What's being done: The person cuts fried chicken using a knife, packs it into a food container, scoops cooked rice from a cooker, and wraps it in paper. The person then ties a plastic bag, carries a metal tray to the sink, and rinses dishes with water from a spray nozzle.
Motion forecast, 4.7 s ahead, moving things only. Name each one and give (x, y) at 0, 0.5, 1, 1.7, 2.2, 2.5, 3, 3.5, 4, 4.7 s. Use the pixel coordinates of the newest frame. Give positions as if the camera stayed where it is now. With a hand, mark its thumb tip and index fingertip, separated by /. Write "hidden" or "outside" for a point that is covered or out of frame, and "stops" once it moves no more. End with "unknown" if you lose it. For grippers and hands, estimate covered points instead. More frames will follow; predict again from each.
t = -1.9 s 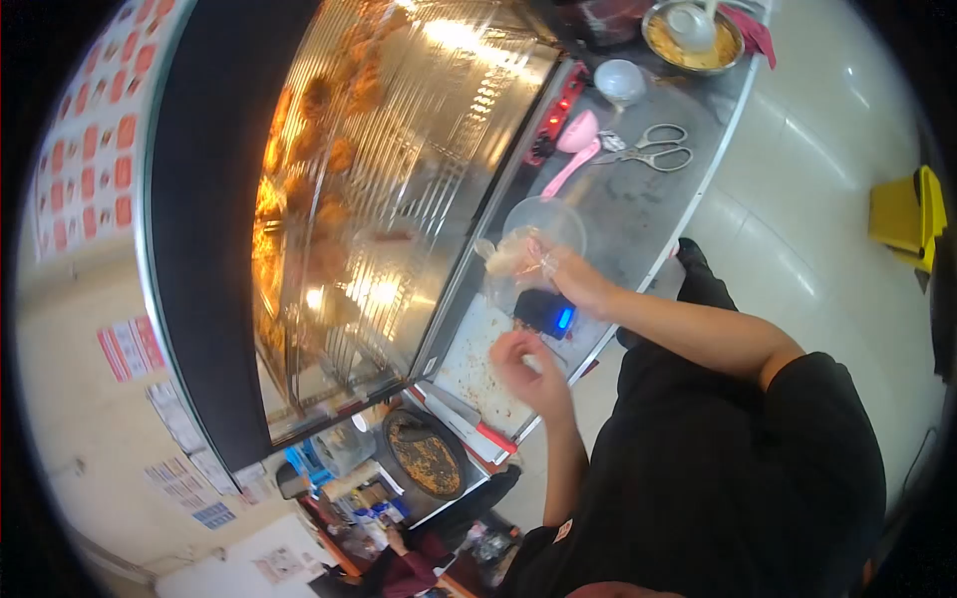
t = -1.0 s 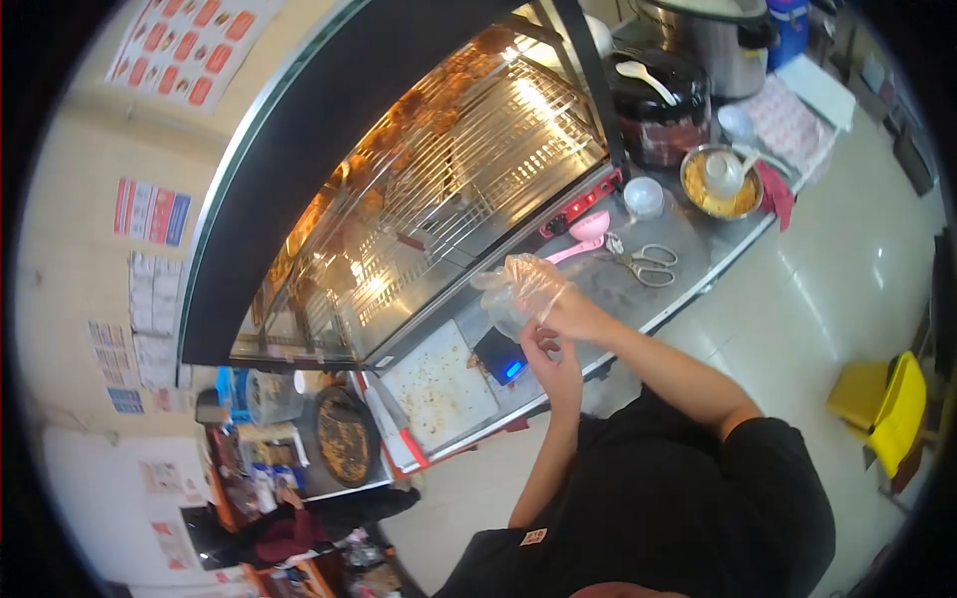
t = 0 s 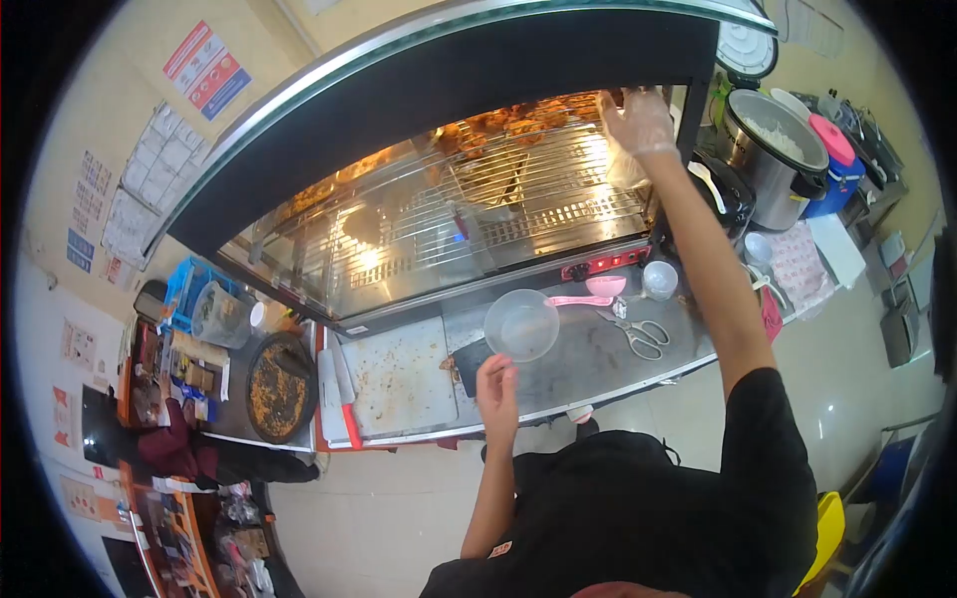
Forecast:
red-handled knife: (344, 392) (344, 392) (344, 392) (334, 387) (379, 374) (387, 385) (386, 379) (391, 376) (401, 364) (384, 383)
fried chicken cutlet: hidden (601, 165) (370, 388) (368, 382) (382, 385) stops
left hand: (511, 372)/(500, 356) (405, 428)/(402, 421) (341, 458)/(337, 454) (346, 437)/(354, 430) (378, 398)/(368, 383) (361, 349)/(359, 345) (363, 338)/(365, 339) (368, 335)/(370, 337) (378, 325)/(379, 336) (351, 342)/(357, 352)
right hand: (609, 100)/(624, 81) (609, 193)/(624, 166) (380, 394)/(360, 384) (345, 411)/(342, 388) (395, 400)/(398, 383) (394, 404)/(398, 388) (401, 398)/(399, 386) (405, 393)/(405, 382) (413, 382)/(409, 373) (395, 405)/(393, 391)

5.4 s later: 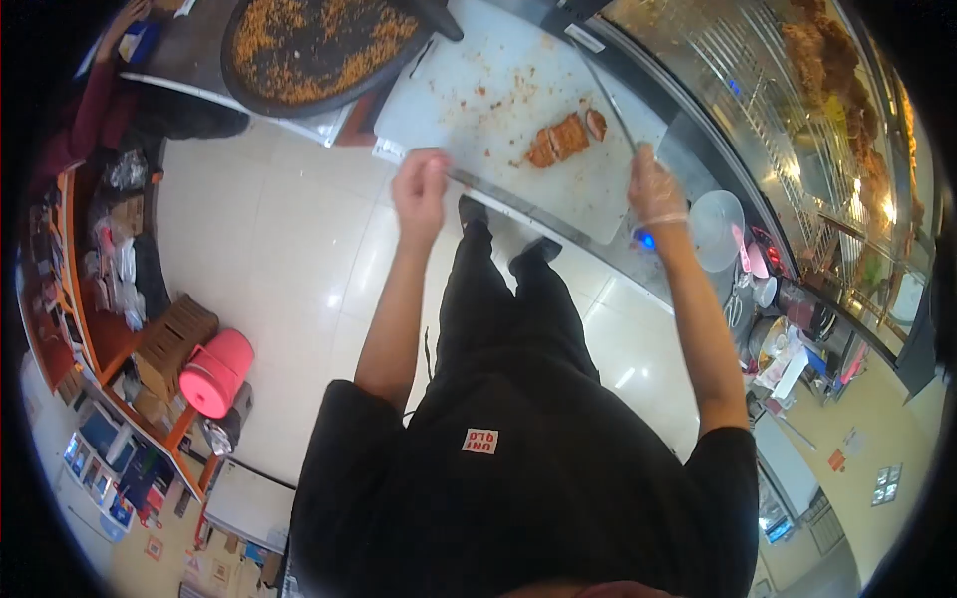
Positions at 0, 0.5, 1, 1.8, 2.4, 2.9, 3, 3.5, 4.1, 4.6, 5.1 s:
fried chicken cutlet: (564, 139) (564, 139) (564, 139) (564, 139) (564, 139) (564, 139) (564, 139) (585, 118) (523, 102) (293, 73) (199, 13)
orange and white takeaway box: hidden hidden hidden (580, 261) (479, 356) (431, 311) (421, 290) (313, 208) (343, 155) (96, 169) hidden
dark blue takeaway box: hidden hidden hidden hidden (551, 353) (512, 254) stops
left hand: (438, 166)/(441, 154) (550, 333)/(555, 323) (607, 243)/(597, 235) (582, 273)/(582, 271) (532, 371)/(537, 375) (398, 279)/(385, 229) (396, 265)/(385, 228) (333, 205)/(333, 184) (358, 166)/(345, 150) (219, 155)/(218, 144) (158, 58)/(152, 69)
right hand: (635, 166)/(639, 151) (584, 297)/(582, 279) (627, 287)/(623, 288) (605, 264)/(607, 259) (551, 337)/(546, 327) (519, 258)/(511, 216) (533, 194)/(554, 129) (575, 121)/(584, 110) (534, 91)/(547, 87) (308, 93)/(288, 32) (579, 193)/(582, 166)

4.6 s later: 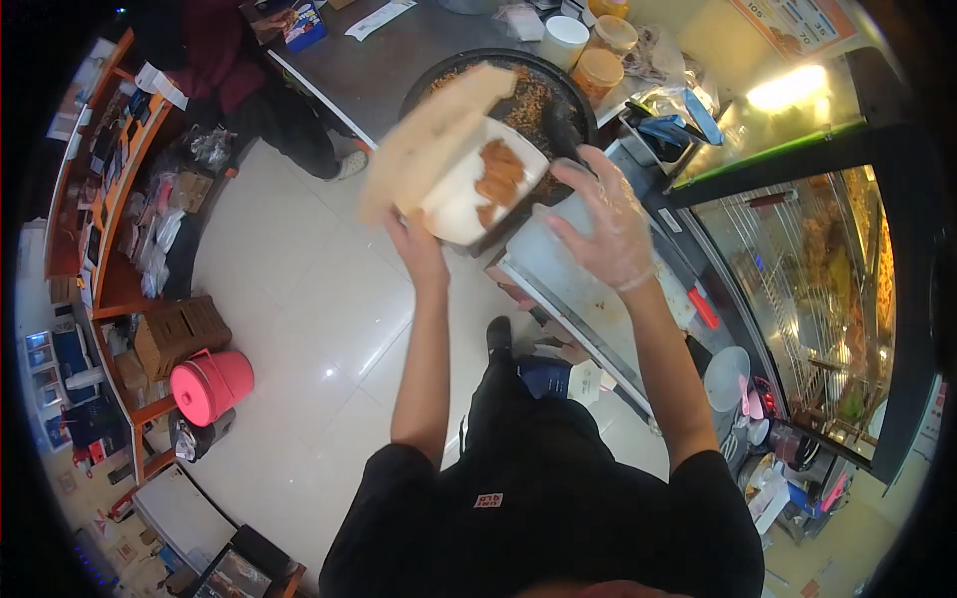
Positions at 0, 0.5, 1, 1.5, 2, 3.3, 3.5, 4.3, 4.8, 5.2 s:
fried chicken cutlet: (498, 179) (379, 51) hidden hidden hidden hidden hidden (447, 91) hidden hidden
orange and white takeaway box: (464, 167) (355, 43) hidden hidden hidden hidden hidden (370, 47) stops
dark blue takeaway box: (544, 377) (544, 377) (544, 377) (542, 372) (539, 371) (611, 356) hidden hidden hidden hidden
sliding glass door of food warmer: (778, 262) (778, 262) (778, 262) (778, 262) (778, 262) (778, 262) (778, 262) (778, 262) (812, 284) (825, 335)
left hand: (415, 208)/(406, 195) (340, 69)/(326, 75) (383, 186)/(349, 179) (527, 383)/(514, 384) (510, 368)/(514, 374) (579, 431)/(582, 430) (575, 450)/(580, 440) (659, 283)/(696, 302) (509, 81)/(504, 95) (610, 301)/(584, 247)
right hand: (555, 219)/(566, 172) (658, 337)/(664, 319) (588, 411)/(585, 410) (594, 407)/(594, 408) (557, 386)/(558, 380) (602, 385)/(613, 378) (567, 402)/(581, 387) (653, 307)/(687, 289) (803, 387)/(817, 377) (808, 404)/(817, 398)

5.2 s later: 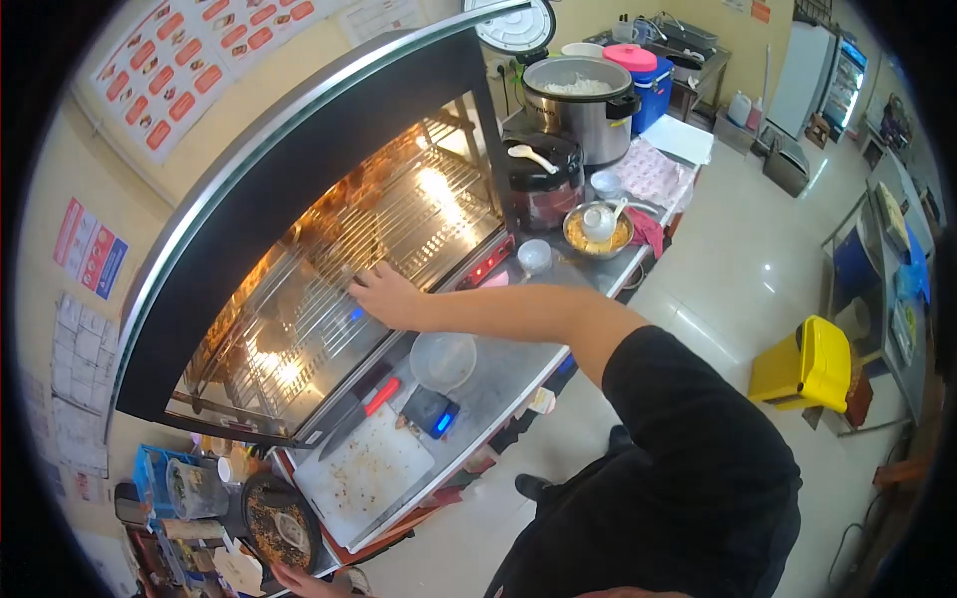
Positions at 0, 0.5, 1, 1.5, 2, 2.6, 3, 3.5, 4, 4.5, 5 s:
sliding glass door of food warmer: (307, 329) (392, 249) (430, 198) (520, 98) hidden hidden hidden hidden hidden hidden hidden
small translucent white rice bowl: (606, 182) (606, 182) (606, 182) (606, 182) (602, 179) (599, 183) (625, 186) (630, 186) (643, 183) (645, 170) (627, 123)
white rice paddle: hidden (624, 202) (624, 202) (624, 202) (634, 194) (642, 183) (649, 143) (629, 98) (565, 94) (572, 98) (582, 106)
left hand: (279, 559)/(267, 558) (439, 534)/(425, 541) (481, 376)/(460, 376) (667, 179)/(648, 185) (602, 167)/(581, 164) (600, 174)/(593, 181) (637, 166)/(625, 173) (631, 161)/(616, 167) (636, 166)/(619, 165) (639, 151)/(619, 150) (624, 111)/(609, 101)
right hand: (381, 310)/(372, 298) (458, 242)/(453, 235) (465, 210)/(460, 196) (651, 187)/(645, 189) (643, 186)/(641, 184) (658, 172)/(653, 171) (661, 130)/(658, 132) (639, 83)/(629, 83) (564, 86)/(562, 89) (573, 94)/(573, 97) (583, 98)/(582, 102)

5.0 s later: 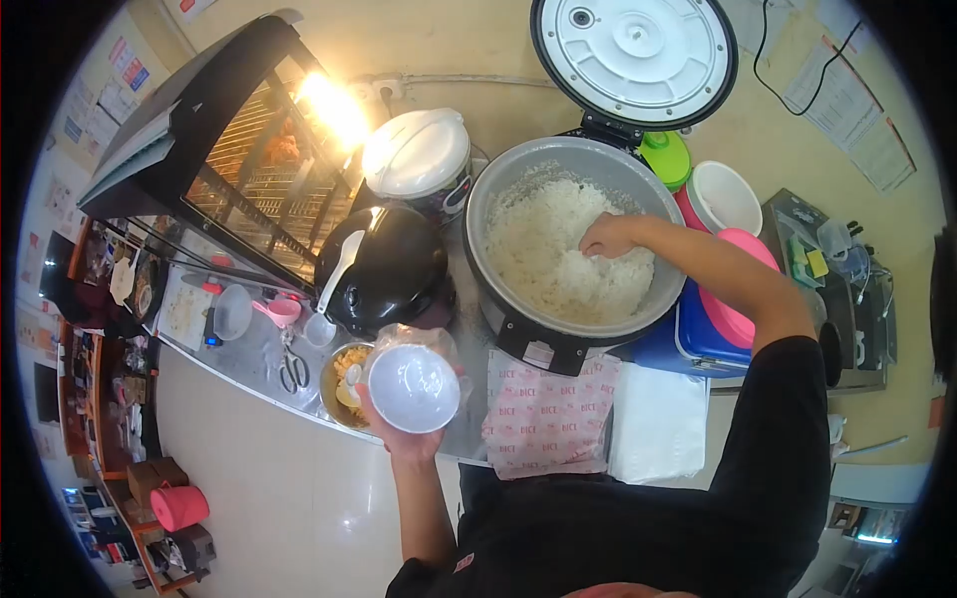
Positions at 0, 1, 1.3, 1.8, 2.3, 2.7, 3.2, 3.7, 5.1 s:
small translucent white rice bowl: (413, 389) (555, 265) (540, 279) (499, 314) (503, 284) (563, 225) (527, 214) (491, 239) (391, 350)
white rice paddle: (583, 260) (588, 213) (567, 223) (567, 205) (568, 224) (594, 206) (543, 195) (545, 215) (581, 257)
left hand: (352, 389)/(396, 346) (496, 255)/(550, 231) (469, 272)/(537, 241) (422, 314)/(491, 278) (452, 254)/(491, 232) (539, 178)/(556, 183) (470, 188)/(536, 180) (435, 213)/(501, 195) (335, 346)/(384, 310)
right hand: (589, 254)/(586, 256) (600, 218)/(591, 210) (587, 216)/(569, 208) (612, 200)/(573, 177) (610, 227)/(598, 212) (604, 214)/(597, 214) (600, 193)/(582, 177) (601, 217)/(573, 202) (604, 250)/(579, 253)

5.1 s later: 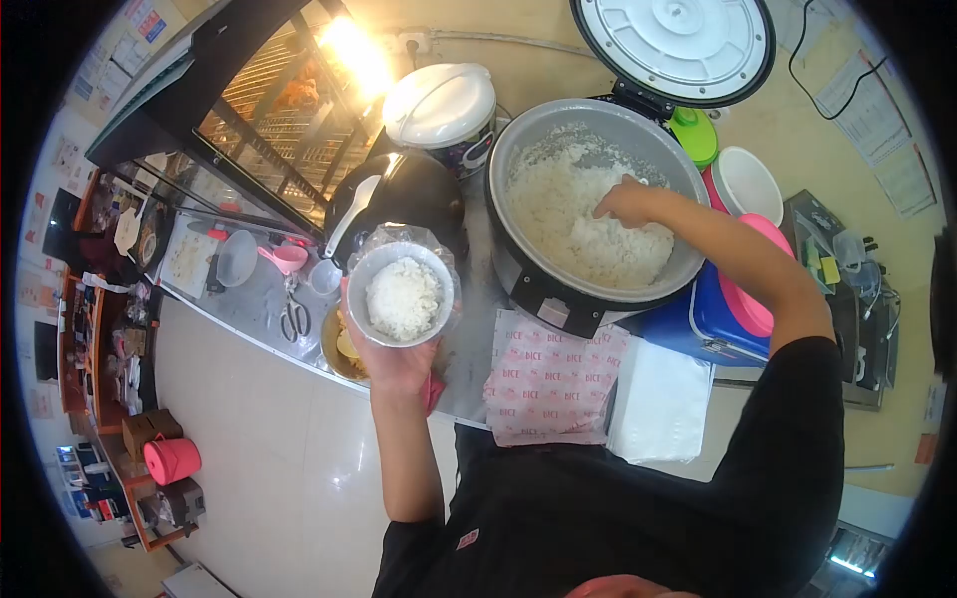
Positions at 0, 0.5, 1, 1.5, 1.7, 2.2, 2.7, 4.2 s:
small translucent white rice bowl: (401, 295) (450, 254) (547, 179) (471, 239) (475, 237) (606, 184) (594, 163) (581, 197)
white rice paddle: (601, 223) (611, 244) (620, 179) (581, 215) (606, 252) (648, 118) (662, 138) (646, 182)
left hand: (342, 285)/(397, 250) (378, 244)/(441, 221) (486, 147)/(539, 142) (396, 229)/(462, 201) (408, 223)/(468, 198) (565, 151)/(603, 150) (549, 132)/(610, 135) (552, 152)/(591, 166)
right hand: (626, 218)/(600, 218) (627, 239)/(608, 239) (643, 187)/(622, 178) (603, 213)/(580, 213) (620, 245)/(589, 249) (671, 127)/(649, 117) (705, 162)/(675, 124) (676, 205)/(652, 187)

